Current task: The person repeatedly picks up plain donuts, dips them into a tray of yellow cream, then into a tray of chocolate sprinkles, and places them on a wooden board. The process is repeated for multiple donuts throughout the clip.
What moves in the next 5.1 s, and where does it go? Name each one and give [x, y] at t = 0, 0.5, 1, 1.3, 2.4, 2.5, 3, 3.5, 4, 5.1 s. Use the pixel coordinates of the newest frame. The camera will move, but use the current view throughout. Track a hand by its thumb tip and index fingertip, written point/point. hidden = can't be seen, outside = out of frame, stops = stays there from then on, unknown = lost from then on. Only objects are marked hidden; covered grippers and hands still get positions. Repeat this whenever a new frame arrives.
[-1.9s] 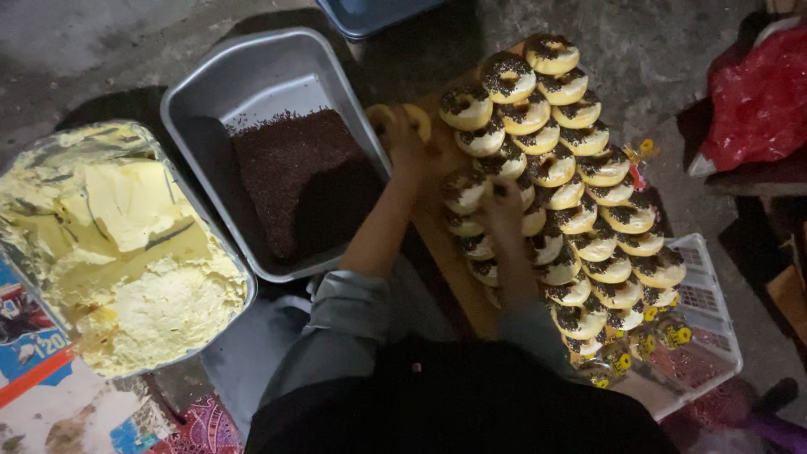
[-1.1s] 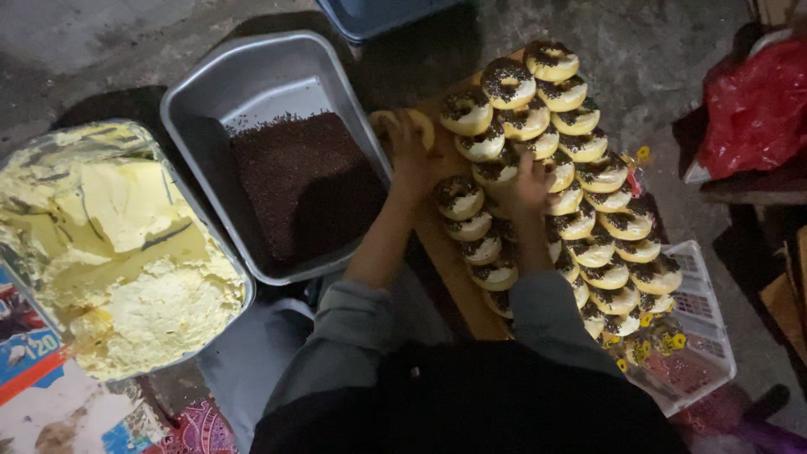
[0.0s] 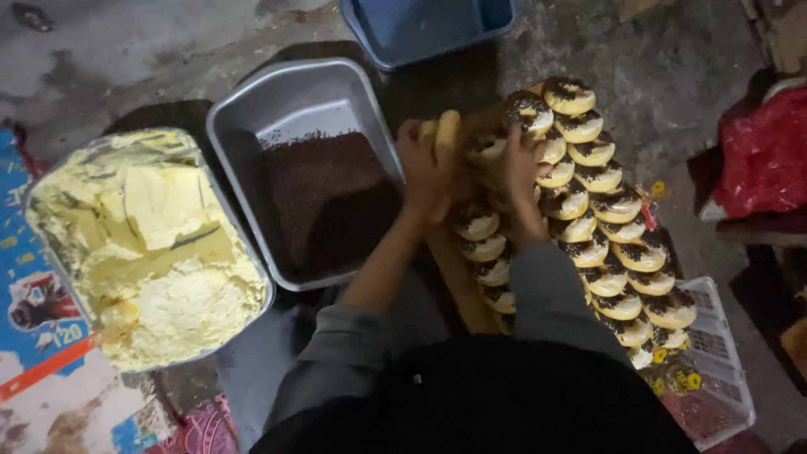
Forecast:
ring donut: [448, 136] [427, 274] [203, 363] [151, 348] [150, 433] outside [205, 388] [312, 218] [426, 234] [468, 195]
ring donut: [426, 134] [383, 292] [245, 372] [193, 379] [210, 377] [190, 391] [232, 369] [265, 351] [256, 362] [364, 321]
left hand: [443, 143]/[431, 125] [393, 313]/[382, 301] [209, 386]/[235, 351] [150, 401]/[174, 363] [165, 393]/[189, 354] [160, 407]/[182, 363] [182, 386]/[214, 344] [228, 361]/[249, 330] [218, 374]/[250, 340] [362, 329]/[362, 317]
right hand: [469, 160]/[514, 118] [440, 259]/[431, 240] [245, 355]/[221, 344] [186, 348]/[160, 342] [210, 401]/[184, 390] [207, 407]/[196, 389] [226, 385]/[207, 352] [320, 209]/[315, 193] [461, 225]/[457, 206] [498, 190]/[508, 176]

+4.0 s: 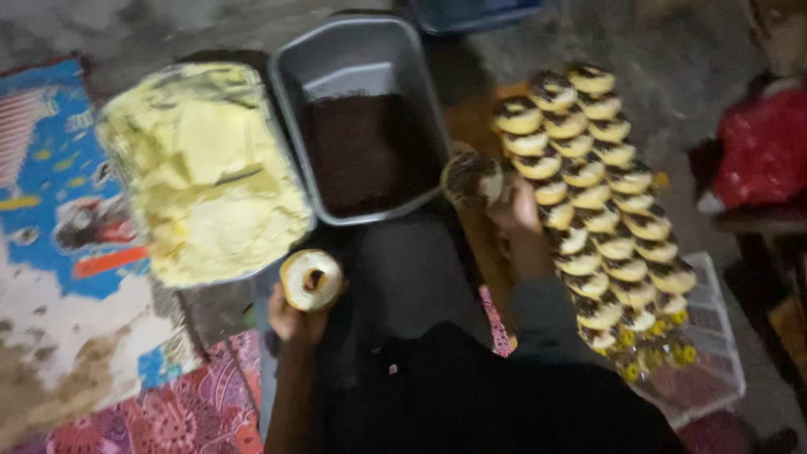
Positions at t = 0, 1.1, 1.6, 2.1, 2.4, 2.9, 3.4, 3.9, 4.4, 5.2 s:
ring donut: [473, 180] [510, 152] [592, 171] [507, 157] [493, 156] stops
ring donut: [311, 280] [412, 251] [479, 203] [470, 218] [473, 210] [396, 261] [258, 316] [236, 313] [263, 303] [313, 279]
ring donut: [462, 154] [462, 154] [462, 154] [462, 154] [462, 154] [464, 115] [263, 212] [233, 233] [267, 276] [443, 172]
left hand: [277, 285]/[307, 260] [405, 266]/[402, 258] [462, 194]/[469, 196] [444, 216]/[462, 213] [443, 210]/[470, 206] [357, 260]/[392, 250] [237, 319]/[264, 285] [229, 307]/[244, 280] [247, 286]/[271, 258] [287, 288]/[306, 266]
right hand: [497, 183]/[494, 168] [530, 158]/[540, 147] [601, 200]/[614, 184] [514, 163]/[524, 153] [518, 167]/[526, 159] [470, 116]/[478, 103] [286, 230]/[272, 214] [247, 265]/[225, 255] [307, 302]/[274, 272] [471, 162]/[459, 156]

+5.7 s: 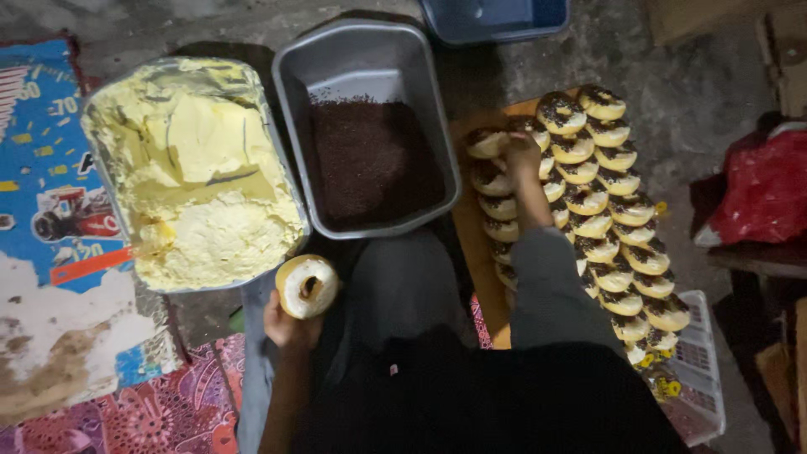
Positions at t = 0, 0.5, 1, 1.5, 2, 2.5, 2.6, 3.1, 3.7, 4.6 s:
ring donut: [306, 286] [362, 264] [361, 179] [530, 139] [503, 114] [538, 137] stops
left hand: [271, 292]/[297, 267] [321, 263]/[347, 254] [286, 274]/[311, 258] [292, 271]/[317, 255] [283, 277]/[309, 258] [302, 280]/[327, 266] [312, 280]/[333, 269] [340, 309]/[339, 304] [277, 378]/[294, 346] [216, 268]/[230, 239]
right hand: [509, 151]/[508, 135] [378, 225]/[356, 222] [367, 186]/[366, 180] [551, 150]/[553, 132] [498, 133]/[506, 124] [437, 320]/[443, 297] [439, 339]/[447, 311] [473, 372]/[473, 356] [473, 347]/[472, 334] [398, 208]/[389, 202]

